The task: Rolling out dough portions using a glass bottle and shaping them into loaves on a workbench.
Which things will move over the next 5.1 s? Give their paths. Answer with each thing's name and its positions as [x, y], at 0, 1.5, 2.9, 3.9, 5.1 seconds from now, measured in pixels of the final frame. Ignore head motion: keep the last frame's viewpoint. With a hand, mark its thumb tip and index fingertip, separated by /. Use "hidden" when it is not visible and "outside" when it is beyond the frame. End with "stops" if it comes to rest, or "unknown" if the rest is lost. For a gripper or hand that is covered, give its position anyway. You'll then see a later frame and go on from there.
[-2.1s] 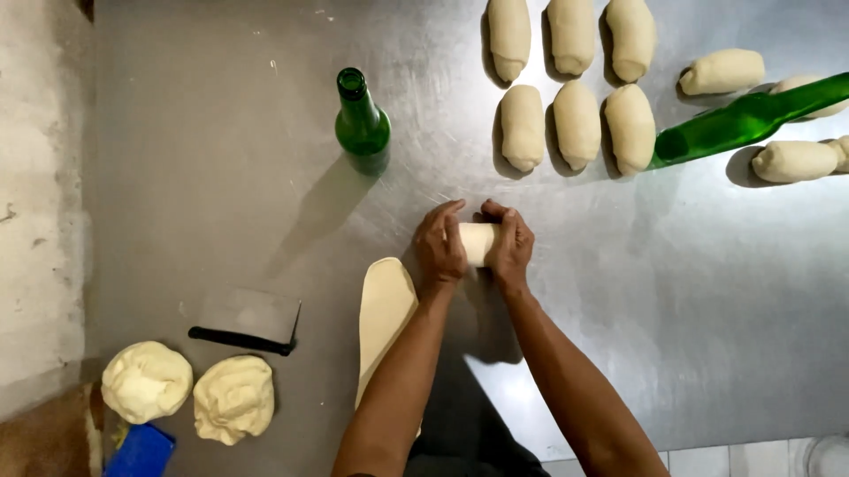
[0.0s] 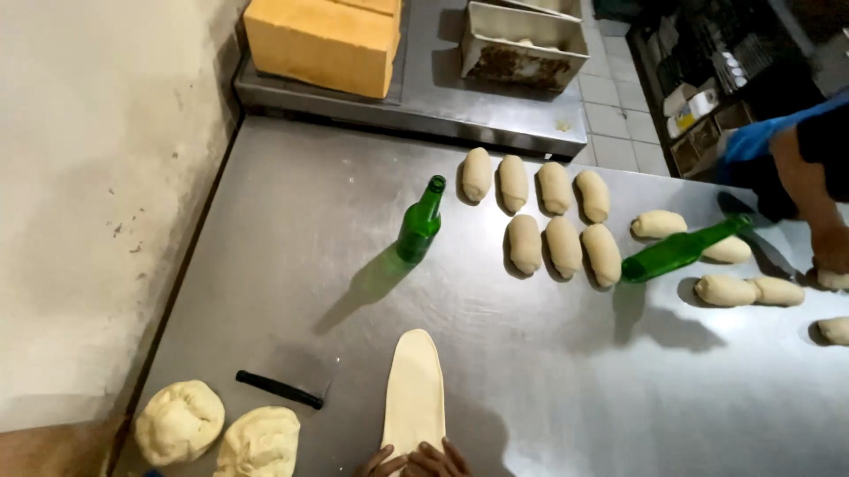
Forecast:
green glass bottle: [421, 224] [421, 224] [421, 224] [421, 223] outside
dough portion: [414, 397] [409, 417] [414, 350] [430, 340] [466, 268]
dough portion: [257, 444] [257, 444] [257, 444] [257, 444] outside
left hand: outside/[405, 464] [415, 458]/[404, 439] [392, 320]/[401, 314] [446, 254]/[416, 211] outside
right hand: [421, 471]/[414, 453] [413, 448]/[415, 432] [445, 315]/[432, 312] [432, 349]/[426, 320] outside

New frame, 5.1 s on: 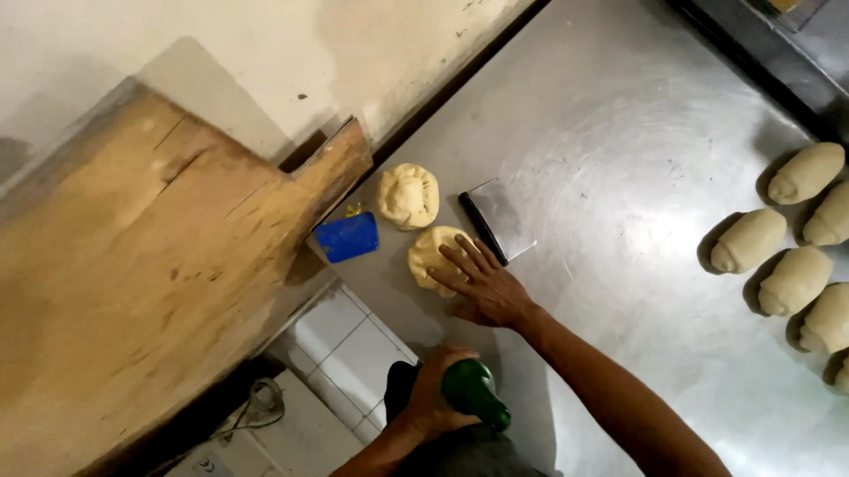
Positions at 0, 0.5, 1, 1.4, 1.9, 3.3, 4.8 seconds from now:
green glass bottle: [474, 391] [335, 467] [361, 393] [556, 394] [572, 402] [636, 326] [620, 354]
dough portion: [439, 258] [414, 267] [598, 426] [571, 419] [593, 389] [600, 372] [596, 387]
left hand: [485, 415]/[474, 358] [374, 472]/[341, 436] [402, 435]/[379, 385] [551, 438]/[574, 378] [554, 417]/[598, 395] [664, 296]/[629, 289] [641, 327]/[637, 309]
right hand: [451, 307]/[434, 263] [408, 273]/[409, 259] [632, 440]/[616, 410] [556, 419]/[590, 406] [589, 425]/[611, 409] [676, 311]/[664, 315] [648, 353]/[652, 351]

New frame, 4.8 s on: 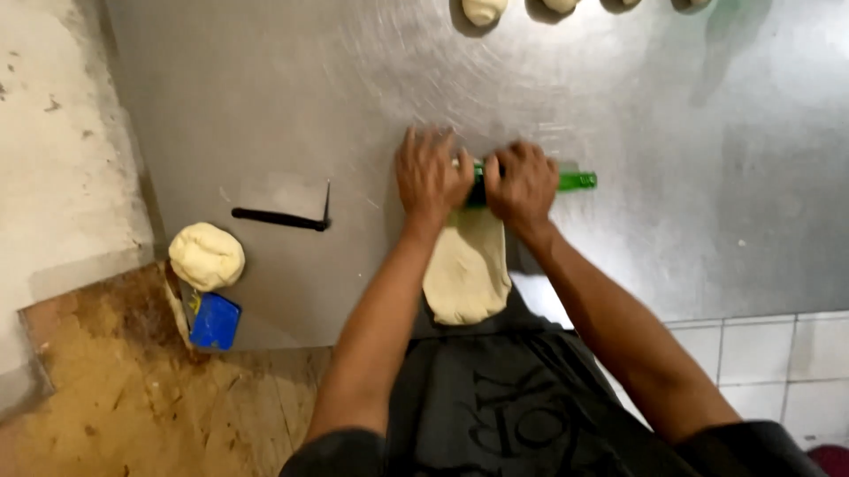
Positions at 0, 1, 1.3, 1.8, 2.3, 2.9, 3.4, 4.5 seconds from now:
green glass bottle: [494, 183] [486, 169] [513, 293] [491, 282] [460, 142] [484, 292] [458, 364] [337, 405]
dough portion: [467, 258] [465, 266] [466, 223] [475, 229] [469, 244] [468, 208] [496, 218] [496, 218]
dough portion: [206, 256] [206, 256] [206, 256] [206, 256] [206, 256] [206, 256] [206, 256] [524, 330]
left hand: [464, 160]/[452, 144] [457, 126]/[439, 141] [495, 289]/[468, 255] [468, 304]/[454, 276] [424, 118]/[412, 124] [470, 308]/[437, 269] [448, 409]/[414, 366] [381, 433]/[359, 416]
right hand: [494, 171]/[497, 164] [483, 131]/[490, 137] [505, 304]/[509, 265] [495, 308]/[493, 261] [445, 130]/[447, 118] [483, 329]/[475, 291] [407, 332]/[389, 285] [564, 301]/[519, 281]

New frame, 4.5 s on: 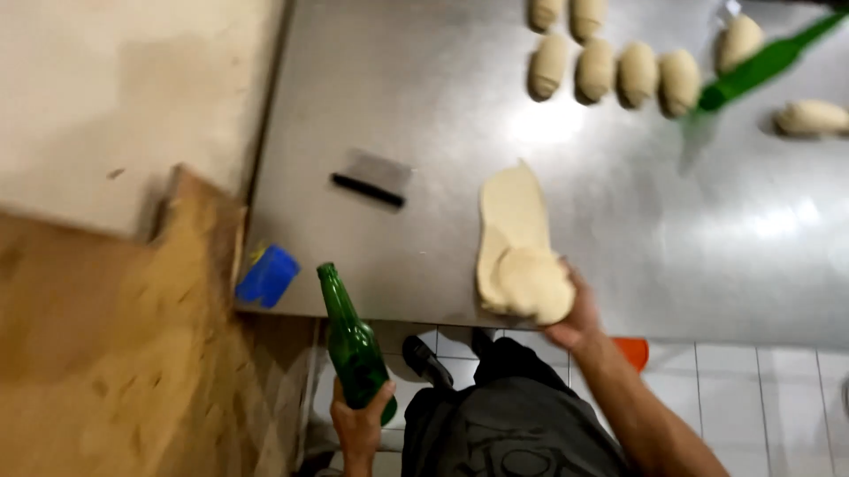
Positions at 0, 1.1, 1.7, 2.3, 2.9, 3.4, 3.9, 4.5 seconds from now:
green glass bottle: [354, 350] [646, 227] [632, 187] [635, 185] [643, 310] [648, 183] [651, 151] [657, 258]
dough portion: [533, 285] [637, 235] [627, 206] [619, 215] [627, 234] [627, 228] [627, 202] [624, 201]
left hand: [391, 379]/[370, 369] [631, 216]/[622, 200] [629, 198]/[618, 171] [628, 148]/[596, 142] [638, 326]/[630, 289] [637, 158]/[621, 146] [639, 136]/[621, 127] [658, 265]/[642, 232]
right hand: [567, 256]/[532, 248] [639, 221]/[634, 209] [631, 205]/[630, 188] [629, 177]/[631, 178] [639, 342]/[632, 294] [654, 176]/[654, 177] [647, 144]/[641, 142] [645, 286]/[650, 249]

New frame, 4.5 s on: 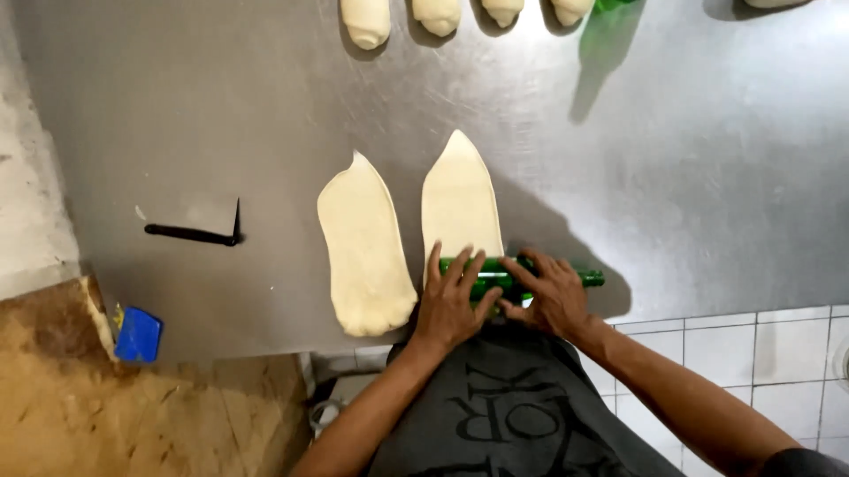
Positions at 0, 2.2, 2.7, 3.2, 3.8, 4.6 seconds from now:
green glass bottle: [504, 278] hidden [180, 89] stops
dough portion: [460, 216] [442, 155] [442, 155] [444, 216] [451, 217] [448, 205]

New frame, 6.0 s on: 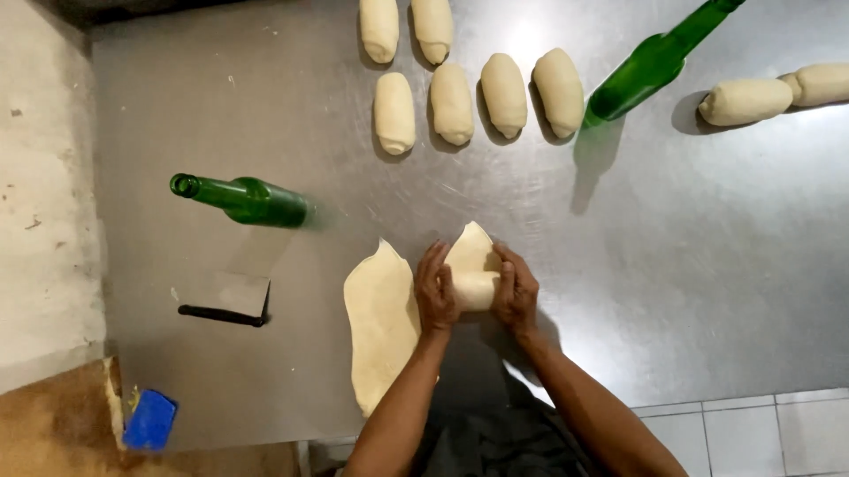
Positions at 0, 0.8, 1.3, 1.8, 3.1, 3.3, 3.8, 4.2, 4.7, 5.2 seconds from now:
dough portion: [381, 325] [381, 325] [381, 325] [381, 325] [377, 335] [370, 338] [368, 326] [367, 323] [364, 323] [362, 308]
dough portion: [474, 278] [465, 253] [467, 215] [508, 232] [577, 284] stops
left hand: [450, 271]/[449, 253] [448, 266]/[449, 247] [434, 201]/[447, 192] [496, 216]/[495, 217] [386, 384]/[368, 358] [386, 413]/[377, 388] [395, 377]/[380, 356] [397, 393]/[382, 354] [387, 394]/[370, 355] [352, 310]/[351, 287]
right hand: [510, 268]/[502, 253] [499, 257]/[493, 243] [507, 190]/[488, 185] [541, 205]/[520, 215] [412, 390]/[405, 367] [397, 400]/[389, 380] [399, 366]/[399, 359] [390, 378]/[393, 348] [409, 379]/[412, 347] [414, 292]/[410, 275]

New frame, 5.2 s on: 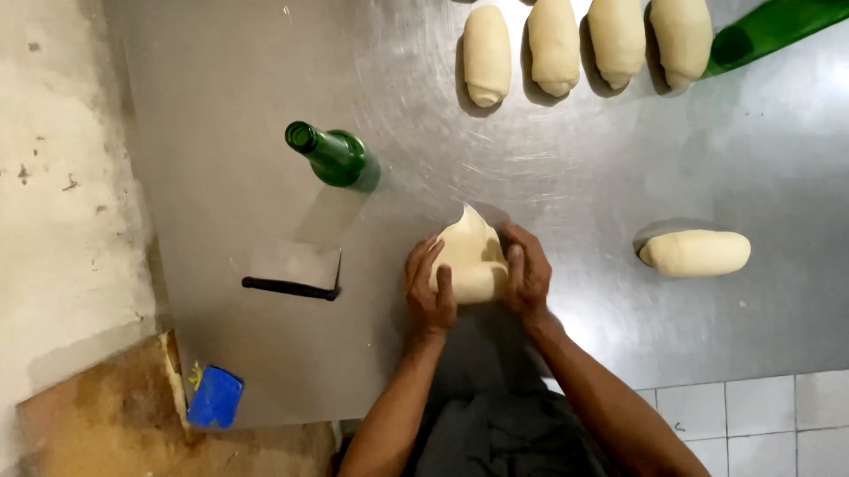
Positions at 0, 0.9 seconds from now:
dough portion: [470, 269] [470, 212]
left hand: [451, 269]/[443, 244] [474, 199]/[456, 186]
right hand: [513, 250]/[506, 231] [496, 192]/[488, 179]

